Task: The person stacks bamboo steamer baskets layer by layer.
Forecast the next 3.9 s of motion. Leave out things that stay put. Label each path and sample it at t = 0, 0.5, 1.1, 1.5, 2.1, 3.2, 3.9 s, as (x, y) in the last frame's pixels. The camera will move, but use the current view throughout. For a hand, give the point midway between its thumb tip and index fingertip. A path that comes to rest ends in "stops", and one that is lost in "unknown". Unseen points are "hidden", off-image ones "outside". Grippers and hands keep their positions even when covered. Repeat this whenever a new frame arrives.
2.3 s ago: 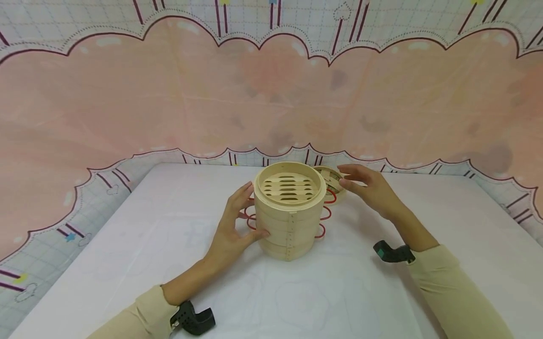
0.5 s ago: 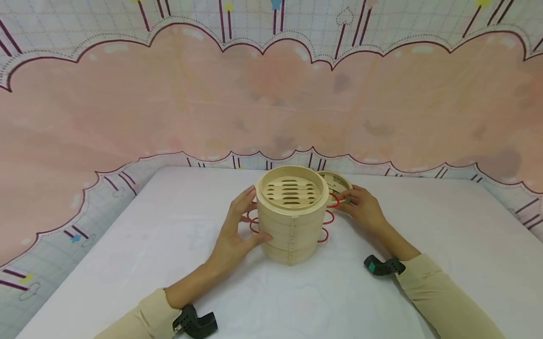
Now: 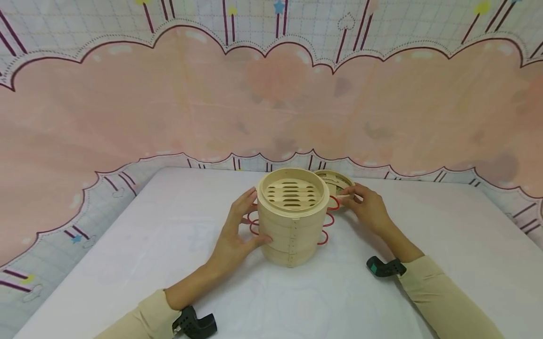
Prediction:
woven bamboo steamer lid: (333, 186) (334, 176) (344, 159) (341, 155) (329, 163) (311, 170) (302, 175)
right hand: (335, 198) (339, 187) (352, 172) (353, 170) (345, 176) (329, 182) (323, 187)

